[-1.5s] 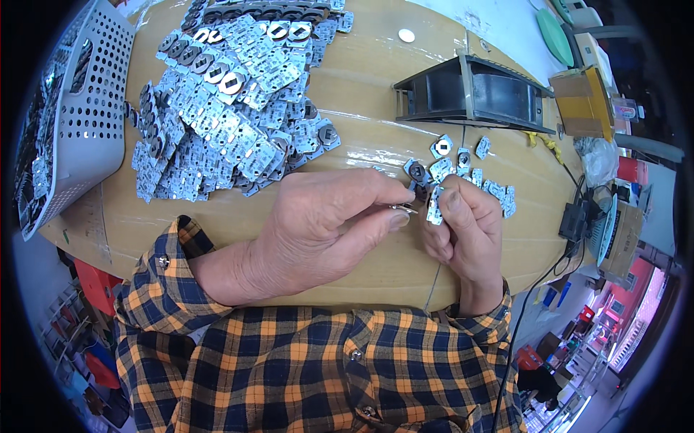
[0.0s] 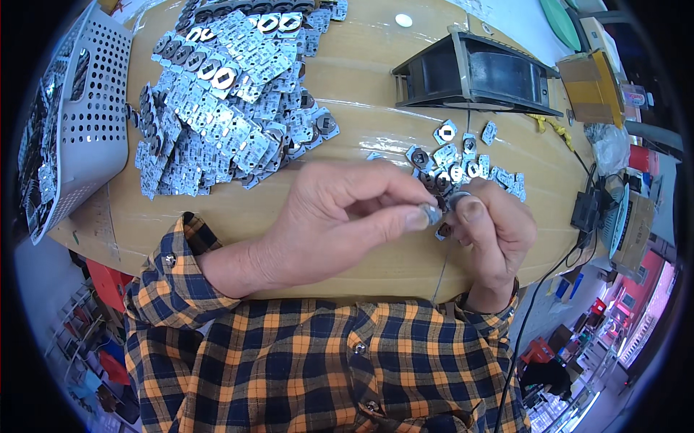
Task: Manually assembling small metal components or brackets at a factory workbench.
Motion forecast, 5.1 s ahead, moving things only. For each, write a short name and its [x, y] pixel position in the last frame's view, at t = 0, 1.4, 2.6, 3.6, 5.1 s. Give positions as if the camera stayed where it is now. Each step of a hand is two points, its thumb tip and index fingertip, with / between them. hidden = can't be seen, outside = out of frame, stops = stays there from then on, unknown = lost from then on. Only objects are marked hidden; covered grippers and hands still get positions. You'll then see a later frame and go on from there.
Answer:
small blue circuit board: [430, 213] [436, 200] hidden hidden hidden
strip of blue circuit boards: [309, 129] [309, 129] [304, 127] [375, 226] [406, 209]
small round metal test connector: [458, 200] hidden [514, 204] [454, 179] hidden
left hand: [417, 221]/[426, 208] [419, 218]/[417, 202] [337, 182]/[331, 132] [348, 222]/[353, 211] [371, 209]/[402, 191]
right hand: [467, 200]/[458, 219] [458, 186]/[447, 223] [519, 211]/[495, 220] [455, 186]/[449, 206] [439, 196]/[431, 222]

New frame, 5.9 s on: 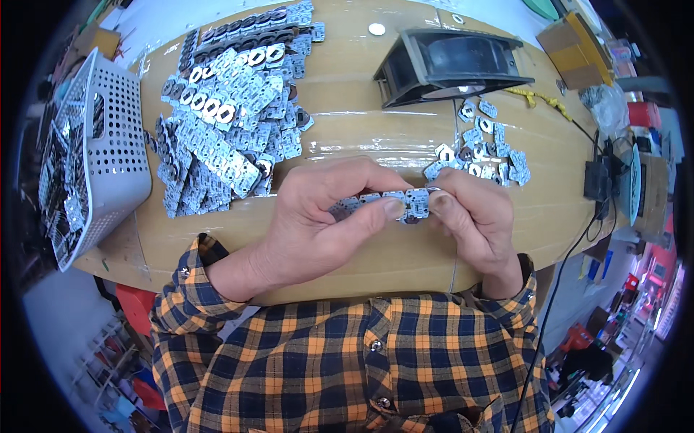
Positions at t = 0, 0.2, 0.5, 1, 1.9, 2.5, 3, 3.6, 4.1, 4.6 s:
strip of blue circuit boards: [382, 204] [380, 204] [380, 211] [389, 202] [386, 197] [389, 215] [402, 203] [412, 207] [418, 184] [423, 167]
small round metal test connector: [434, 193] [440, 193] [426, 209] [429, 207] [435, 204] hidden hidden hidden hidden [459, 162]
left hand: [390, 205]/[402, 197] [393, 211]/[402, 197] [398, 219]/[403, 206] [402, 202]/[417, 189] [400, 204]/[413, 185] [406, 220]/[407, 208] [400, 204]/[419, 191] [395, 208]/[418, 199] [409, 178]/[413, 147] [407, 175]/[408, 158]
right hand: [437, 194]/[433, 210] [447, 193]/[444, 211] [423, 213]/[429, 209] [446, 187]/[433, 212] [430, 208]/[434, 213] [434, 212]/[426, 231] [439, 195]/[431, 222] [442, 200]/[437, 219] [462, 179]/[472, 196] [455, 167]/[459, 165]

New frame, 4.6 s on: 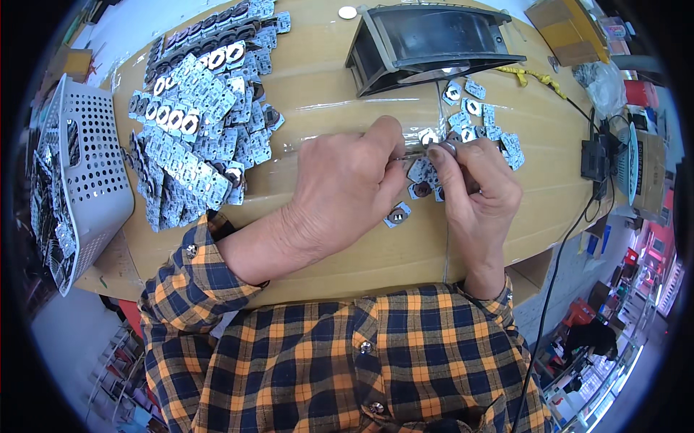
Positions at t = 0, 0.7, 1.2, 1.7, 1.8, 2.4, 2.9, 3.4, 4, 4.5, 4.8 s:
strip of blue circuit boards: [408, 156] [379, 203] [384, 167] [393, 194] [393, 193] [395, 198] [392, 187] [396, 186] [420, 238] [399, 179] [404, 197]
small round metal test connector: [446, 148] [462, 150] [474, 152] [434, 199] [435, 199] hidden hidden hidden hidden [472, 167] [425, 200]
left hand: [391, 165]/[390, 148] [428, 201]/[428, 182] [393, 169]/[403, 146] [395, 201]/[408, 184] [397, 201]/[411, 183] [400, 204]/[413, 193] [392, 193]/[403, 173] [390, 196]/[400, 172] [392, 230]/[414, 218] [390, 184]/[395, 167] [396, 200]/[403, 182]
right hand: [442, 155]/[447, 152] [456, 159]/[445, 178] [473, 158]/[474, 171] [433, 200]/[432, 213] [441, 197]/[434, 216] [417, 208]/[425, 207] [442, 175]/[434, 213] [440, 180]/[433, 219] [460, 174]/[443, 202] [470, 171]/[471, 183] [432, 200]/[427, 212]

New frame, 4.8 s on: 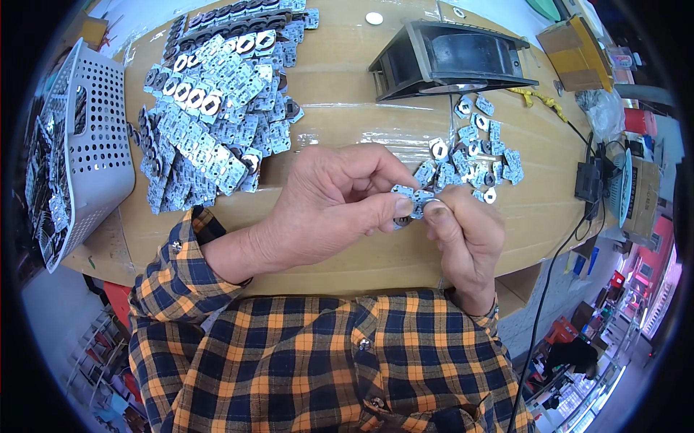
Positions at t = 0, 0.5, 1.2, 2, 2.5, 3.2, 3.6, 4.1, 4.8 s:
strip of blue circuit boards: [412, 200] [411, 198] [400, 170] [404, 154] [414, 173] [411, 177] [416, 184] [423, 190] [427, 175]
small round metal test connector: [432, 205] hidden hidden hidden [449, 168] [431, 178] [433, 179] hidden hidden
left hand: [405, 202]/[412, 186] [403, 200]/[411, 185] [398, 167]/[409, 163] [394, 163]/[407, 152] [404, 173]/[416, 158] [406, 173]/[415, 162] [408, 175]/[418, 165] [412, 179]/[425, 168] [408, 186]/[415, 166]
right hand: [439, 205]/[432, 217] [437, 196]/[428, 216] [442, 157]/[434, 195] [441, 160]/[433, 196] [457, 170]/[449, 185] [444, 176]/[429, 198] [439, 177]/[427, 208] [441, 177]/[431, 208] [449, 165]/[438, 200]

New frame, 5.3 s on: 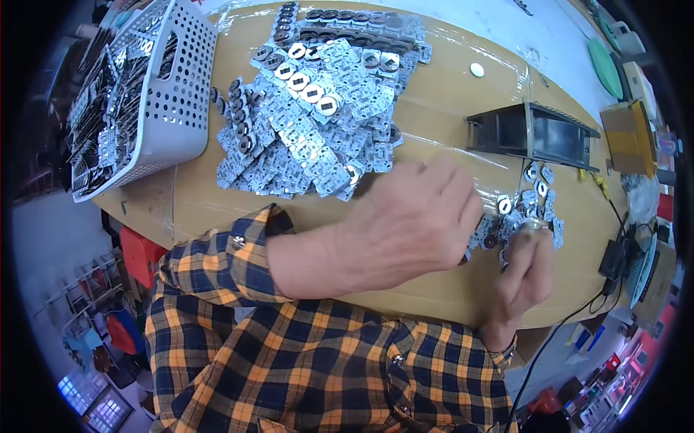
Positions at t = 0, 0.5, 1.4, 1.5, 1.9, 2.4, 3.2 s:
strip of blue circuit boards: [355, 79] [372, 98] [440, 244] [440, 250] [450, 246] [474, 233] [452, 219]
small round metal test connector: [530, 226] [496, 236] [481, 260] hidden hidden hidden [498, 235]
left hand: [446, 222]/[452, 204] [344, 85]/[373, 68] [453, 255]/[456, 251] [456, 260]/[458, 255] [470, 254]/[467, 247] [456, 231]/[478, 221] [460, 226]/[480, 217]
right hand: [519, 233]/[514, 244] [491, 236]/[494, 236] [488, 256]/[478, 280] [479, 263]/[473, 285] [493, 245]/[479, 266] [500, 233]/[484, 252] [498, 235]/[492, 244]

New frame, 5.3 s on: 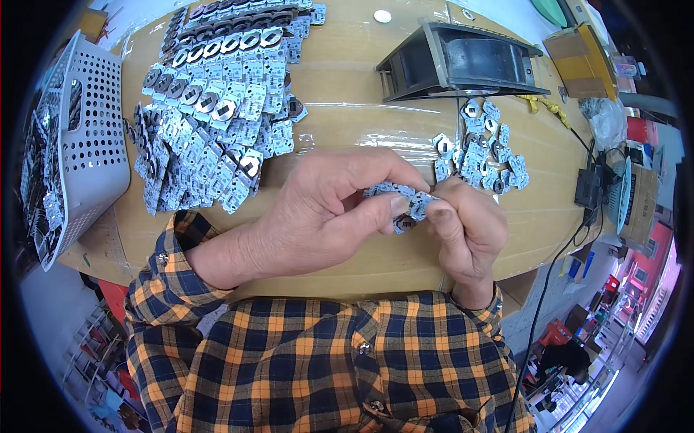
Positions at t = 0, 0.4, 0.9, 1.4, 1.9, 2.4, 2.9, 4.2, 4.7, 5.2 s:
strip of blue circuit boards: [399, 197] [400, 202] [400, 188] [410, 198] [402, 179] [414, 206] [408, 191] [418, 190] [427, 203] [421, 190]
small round metal test connector: hidden hidden hidden hidden [447, 179] hidden hidden [441, 194] hidden hidden
left hand: [405, 205]/[424, 192] [411, 205]/[414, 201] [391, 192]/[407, 173] [394, 200]/[416, 187] [399, 189]/[408, 169] [410, 209]/[419, 195] [394, 193]/[417, 179] [402, 196]/[416, 179] [410, 209]/[424, 193] [408, 209]/[403, 191]
right hand: [425, 203]/[431, 213] [441, 195]/[427, 223] [445, 184]/[436, 214] [450, 179]/[438, 211] [449, 179]/[444, 193] [443, 192]/[432, 224] [444, 183]/[437, 212] [455, 190]/[438, 207] [448, 186]/[429, 217] [442, 177]/[426, 208]

